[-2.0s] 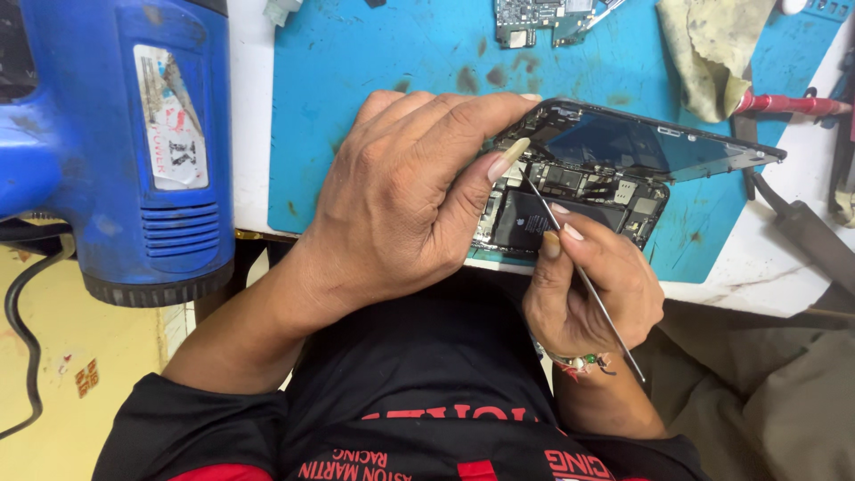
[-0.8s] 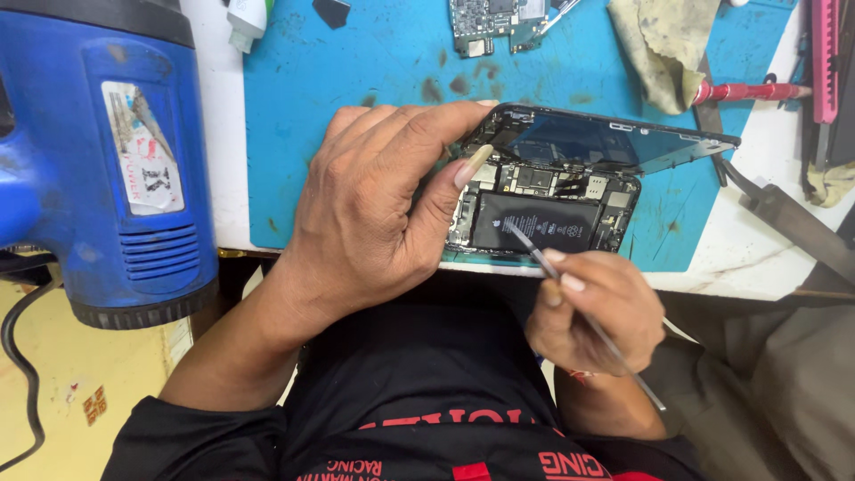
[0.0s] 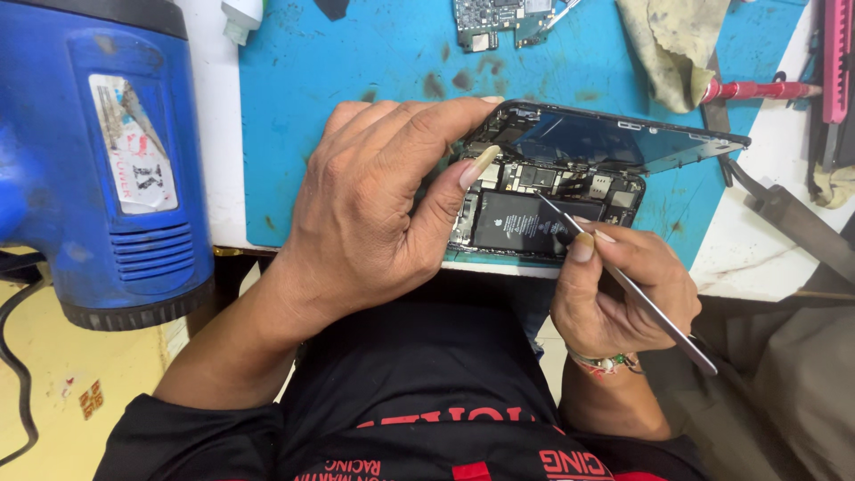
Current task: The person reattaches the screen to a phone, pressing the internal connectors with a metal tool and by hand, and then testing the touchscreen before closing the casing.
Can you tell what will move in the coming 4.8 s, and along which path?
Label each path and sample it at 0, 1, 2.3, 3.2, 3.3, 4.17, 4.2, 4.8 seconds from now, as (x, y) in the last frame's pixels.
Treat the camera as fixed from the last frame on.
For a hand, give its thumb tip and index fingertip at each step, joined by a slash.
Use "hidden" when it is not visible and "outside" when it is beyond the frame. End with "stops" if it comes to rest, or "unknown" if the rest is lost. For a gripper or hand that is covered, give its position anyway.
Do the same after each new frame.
black iPhone: (554, 190) (552, 192) (548, 197) (545, 215) stops
flat metal pry tool: (625, 283) (657, 304) (528, 255) (782, 145) (788, 107) (774, 117) stops
left hand: (475, 163)/(481, 111) (471, 165)/(480, 109) (464, 164)/(472, 114) (464, 267)/(458, 196) (466, 268)/(460, 196) (469, 268)/(490, 137) stops
right hand: (591, 234)/(609, 235) (626, 270)/(658, 271) (549, 254)/(529, 221) (780, 205)/(829, 156) (762, 202)/(803, 161) (651, 243)/(677, 215) (648, 246)/(673, 216) (629, 264)/(669, 208)

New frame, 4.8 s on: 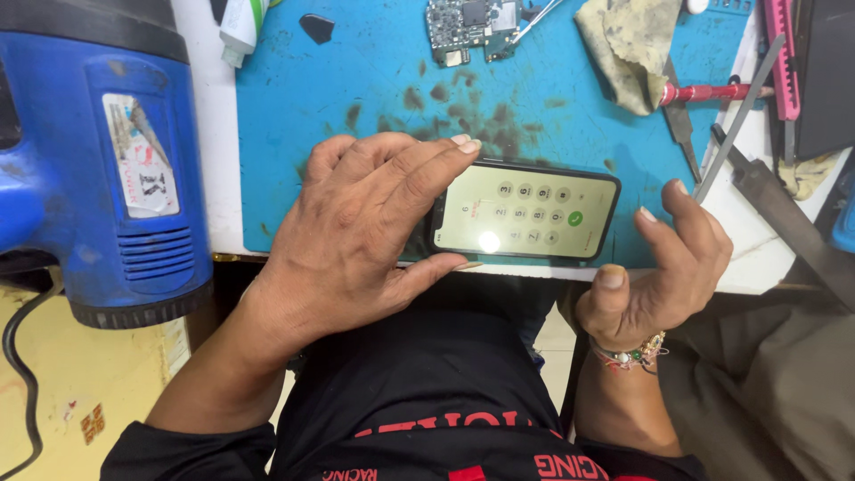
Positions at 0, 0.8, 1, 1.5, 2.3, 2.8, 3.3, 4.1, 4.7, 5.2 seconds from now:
black iPhone: (524, 212) (523, 209) (524, 210) (540, 211) (540, 211) (506, 215) (418, 269) (563, 282) (535, 216) (560, 324)
left hand: (464, 269)/(467, 144) (470, 270)/(466, 144) (468, 269)/(470, 148) (552, 291)/(563, 162) (491, 289)/(481, 153) (452, 324)/(370, 191) (229, 364)/(361, 128) outside/(554, 341) (682, 435)/(715, 170) (386, 142)/(348, 34)
right hand: (605, 257)/(641, 204) (604, 254)/(630, 216) (600, 254)/(629, 217) (642, 290)/(652, 220) (628, 285)/(655, 221) (522, 284)/(576, 178) (419, 382)/(483, 265) (562, 446)/(571, 286) (647, 314)/(558, 224) (714, 379)/(599, 280)

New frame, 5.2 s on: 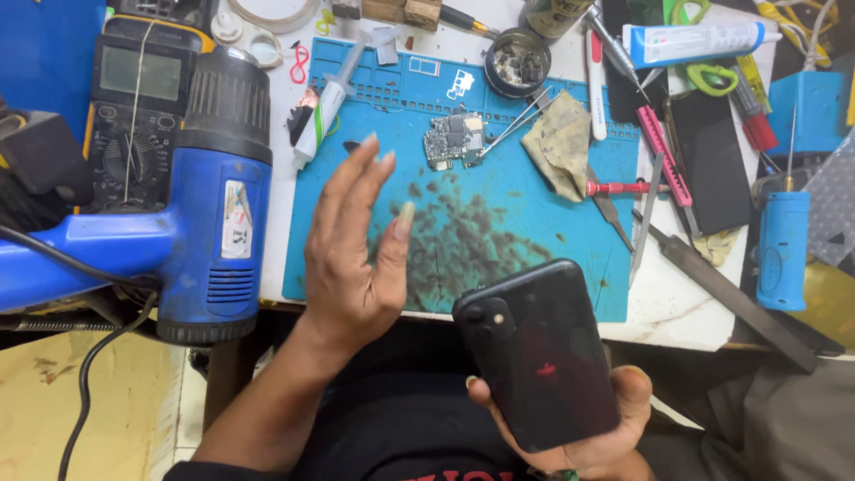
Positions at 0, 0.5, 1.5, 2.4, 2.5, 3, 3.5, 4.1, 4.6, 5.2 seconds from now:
black iPhone: (537, 355) (518, 331) (485, 324) (491, 322) (496, 318) (520, 293) (510, 301) (450, 266) (474, 289) (484, 291)
left hand: (406, 213)/(387, 158) (416, 265)/(427, 235) (445, 262)/(447, 245) (534, 354)/(466, 215) (544, 372)/(468, 229) (517, 395)/(448, 232) (466, 300)/(453, 245) (371, 201)/(508, 206) (415, 219)/(507, 218) (425, 234)/(493, 232)
right hand: (643, 372)/(550, 302) (612, 344)/(529, 293) (586, 328)/(476, 284) (636, 346)/(502, 279) (649, 337)/(513, 269) (592, 333)/(531, 265) (581, 338)/(512, 259) (531, 337)/(556, 270) (461, 360)/(527, 263) (436, 376)/(507, 276)

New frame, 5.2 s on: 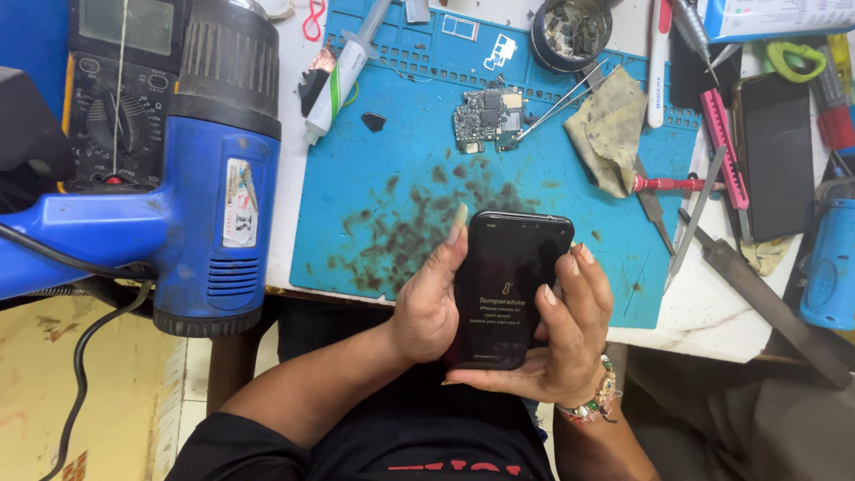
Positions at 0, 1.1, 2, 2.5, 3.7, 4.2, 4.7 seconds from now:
left hand: (454, 228)/(530, 230) (462, 235)/(539, 245) (456, 230)/(531, 232) (450, 228)/(517, 221) (451, 228)/(525, 234) (447, 225)/(527, 222) (453, 233)/(530, 241)
right hand: (452, 377)/(546, 287) (453, 369)/(543, 274) (451, 372)/(539, 275) (483, 359)/(537, 275) (453, 369)/(561, 280) stops

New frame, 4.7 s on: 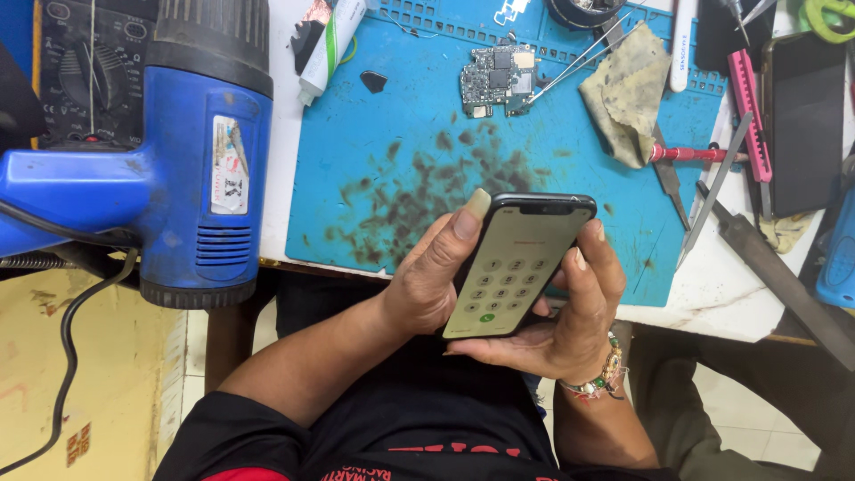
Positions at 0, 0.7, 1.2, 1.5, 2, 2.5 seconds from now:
black iPhone: (516, 266) (508, 257) stops
left hand: (457, 204)/(541, 213) (445, 195)/(545, 204) (441, 189)/(530, 180) (441, 193)/(535, 172) (445, 196)/(540, 180) (446, 188)/(540, 185)
right hand: (457, 347)/(578, 253) (469, 373)/(610, 264) (505, 396)/(638, 280) (504, 394)/(637, 280) (487, 375)/(622, 279) (466, 360)/(585, 273)

